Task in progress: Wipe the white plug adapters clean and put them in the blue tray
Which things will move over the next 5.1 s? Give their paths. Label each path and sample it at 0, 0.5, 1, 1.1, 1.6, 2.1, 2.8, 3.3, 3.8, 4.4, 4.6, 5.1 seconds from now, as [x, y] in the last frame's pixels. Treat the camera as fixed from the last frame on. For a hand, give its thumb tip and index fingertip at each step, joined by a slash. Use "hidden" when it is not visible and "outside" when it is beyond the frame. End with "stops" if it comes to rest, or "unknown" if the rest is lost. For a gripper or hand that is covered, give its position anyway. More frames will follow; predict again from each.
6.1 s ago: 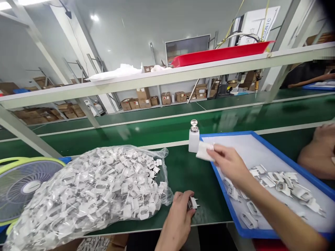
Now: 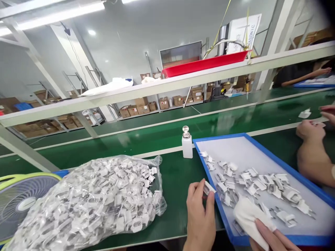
white wiping cloth: hidden hidden [213, 155] [200, 139] [184, 136] [185, 135] [204, 170] [215, 205] [211, 211] [194, 212] [197, 221] [195, 213]
left hand: [210, 190]/[208, 179] [230, 163]/[224, 144] [161, 178]/[158, 172] [160, 176]/[157, 170] [161, 174]/[158, 168] [166, 176]/[163, 168] [181, 207]/[188, 204] [187, 208]/[185, 198] [190, 217]/[187, 201] [186, 219]/[190, 209] [186, 220]/[189, 206] [185, 219]/[190, 205]

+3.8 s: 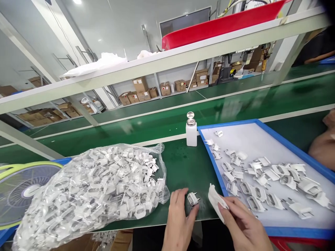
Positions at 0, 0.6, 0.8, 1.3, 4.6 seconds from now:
white wiping cloth: [217, 202] [197, 200] [200, 209] [198, 202] hidden
white plug adapter: [193, 199] [191, 199] [192, 200] [191, 200] [190, 214]
left hand: [193, 205]/[190, 190] [189, 207]/[193, 197] [189, 208]/[192, 194] [188, 206]/[193, 193] [191, 222]/[193, 204]
right hand: [218, 209]/[211, 197] [203, 216]/[190, 198] [205, 222]/[191, 207] [202, 216]/[190, 199] unknown

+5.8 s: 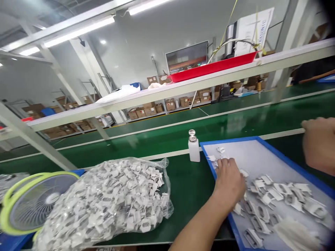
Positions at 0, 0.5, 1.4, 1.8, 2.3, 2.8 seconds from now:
white wiping cloth: hidden [210, 153] [191, 139] [191, 138] [199, 145] [197, 212]
white plug adapter: hidden hidden [171, 180] [194, 207] [192, 215] [190, 214]
left hand: [239, 175]/[232, 162] [169, 183]/[165, 176] [173, 184]/[175, 178] [193, 216]/[195, 203] [190, 224]/[195, 211] [189, 218]/[194, 208]

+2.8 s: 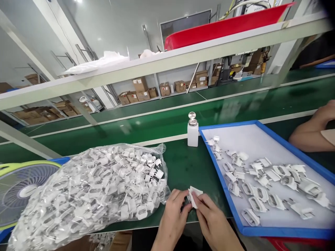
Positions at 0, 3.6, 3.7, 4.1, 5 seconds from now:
white wiping cloth: [196, 196] hidden hidden [281, 211] [192, 123]
white plug adapter: [189, 198] [232, 156] hidden hidden hidden
left hand: [188, 202]/[192, 192] [234, 162]/[231, 156] [235, 147]/[232, 143] [232, 153]/[227, 147] [167, 170]/[164, 168]

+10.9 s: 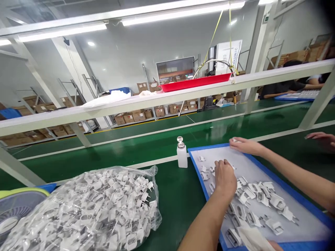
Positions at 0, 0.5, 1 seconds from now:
white wiping cloth: [254, 239] [227, 207] [180, 147]
left hand: [232, 171]/[228, 162] [165, 191]/[162, 185] [156, 195]/[151, 190]
right hand: [249, 179]/[230, 174] [223, 165]/[220, 179] [178, 150]/[179, 147]

